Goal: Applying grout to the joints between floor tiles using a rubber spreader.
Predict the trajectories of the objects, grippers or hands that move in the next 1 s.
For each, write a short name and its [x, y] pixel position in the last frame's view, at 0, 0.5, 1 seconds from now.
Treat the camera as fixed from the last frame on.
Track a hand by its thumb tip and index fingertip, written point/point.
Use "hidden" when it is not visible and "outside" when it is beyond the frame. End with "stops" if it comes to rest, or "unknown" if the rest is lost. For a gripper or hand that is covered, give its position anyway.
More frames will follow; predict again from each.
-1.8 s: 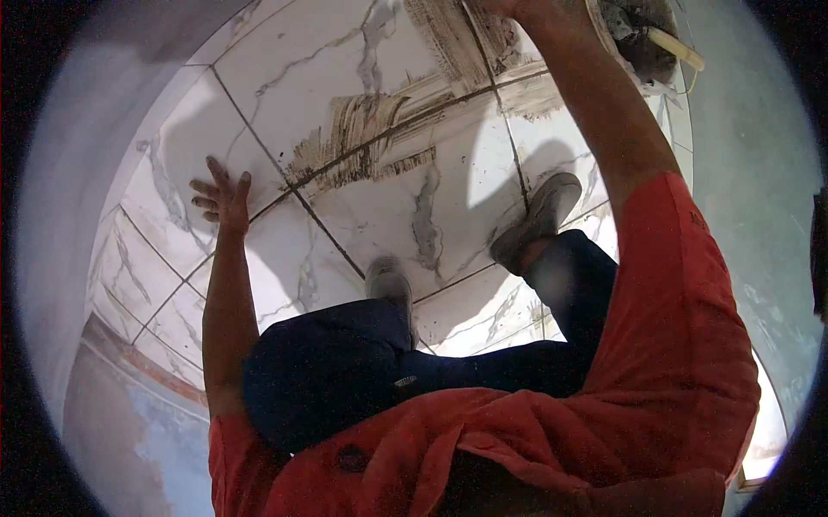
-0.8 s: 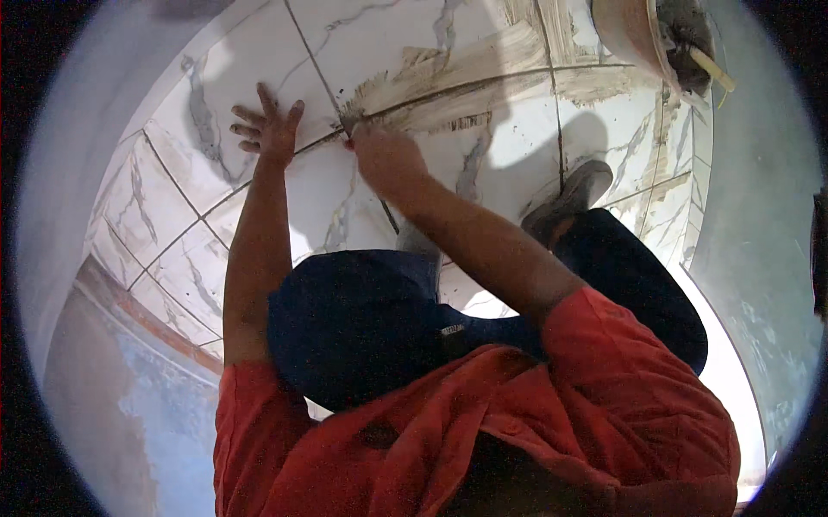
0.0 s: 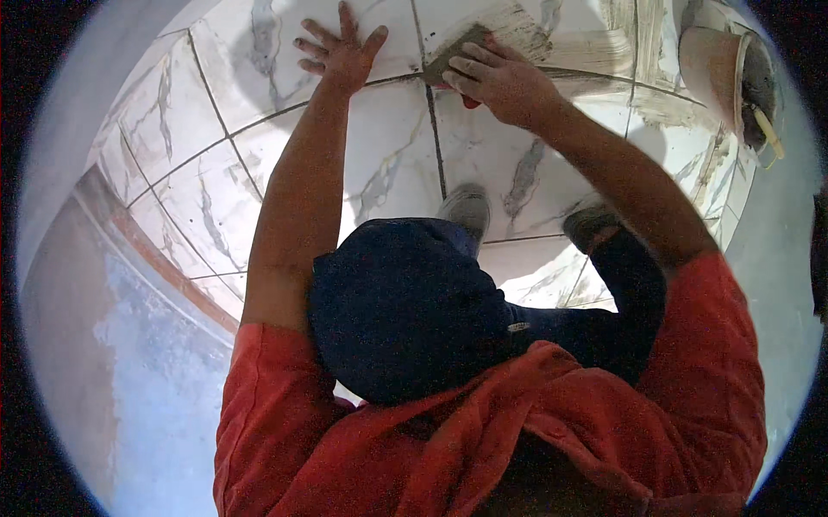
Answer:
red rubber grout spreader: [466, 62] [444, 58] [435, 55]
right hand: [479, 94]/[455, 75] [474, 86]/[443, 75] [473, 72]/[446, 67]

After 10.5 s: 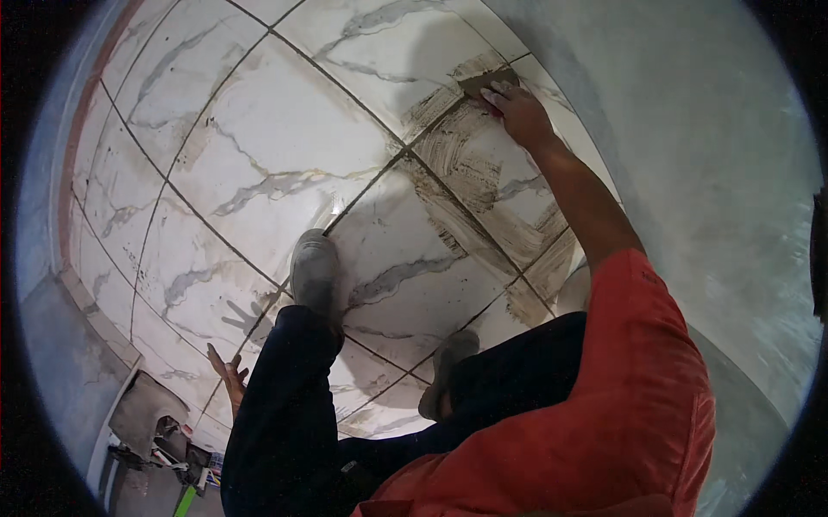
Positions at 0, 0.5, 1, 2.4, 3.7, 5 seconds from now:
red rubber grout spreader: [490, 89] [496, 126] [428, 167] [486, 99] [463, 69] [423, 127]
right hand: [505, 111]/[488, 92] [520, 131]/[509, 114] [472, 166]/[448, 162] [466, 184]/[458, 176] [506, 202]/[497, 195] [504, 203]/[497, 195]

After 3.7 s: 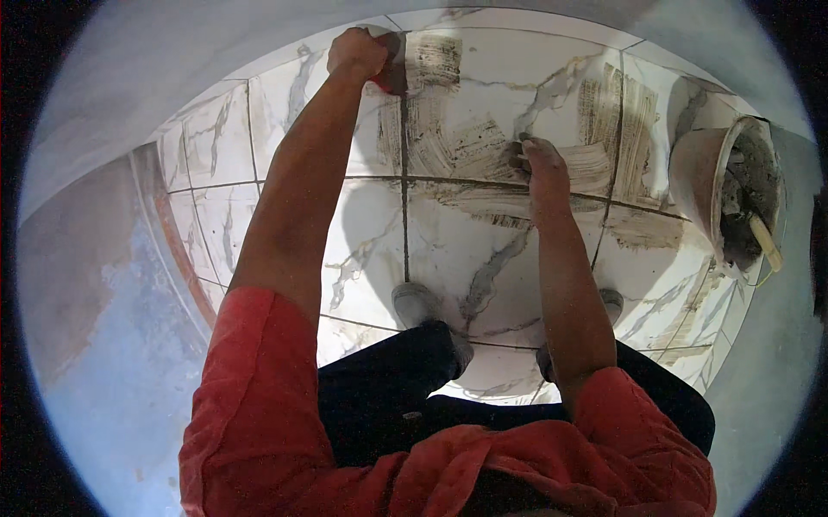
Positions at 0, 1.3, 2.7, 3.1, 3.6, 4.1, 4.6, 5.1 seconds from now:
red rubber grout spreader: [391, 63] [406, 141] [380, 147] [390, 171] [398, 120] [386, 77] [330, 153] [386, 176]
left hand: [382, 48]/[366, 44] [401, 133]/[389, 128] [370, 137]/[361, 130] [384, 163]/[385, 152] [393, 110]/[392, 101] [385, 51]/[383, 48] [323, 153]/[328, 150] [386, 163]/[386, 159]
right hand: [526, 143]/[520, 138] [524, 146]/[519, 139] [532, 146]/[529, 140] [532, 151]/[532, 147] [544, 158]/[540, 154] [547, 160]/[543, 155] [547, 164]/[546, 159] [538, 159]/[535, 154]

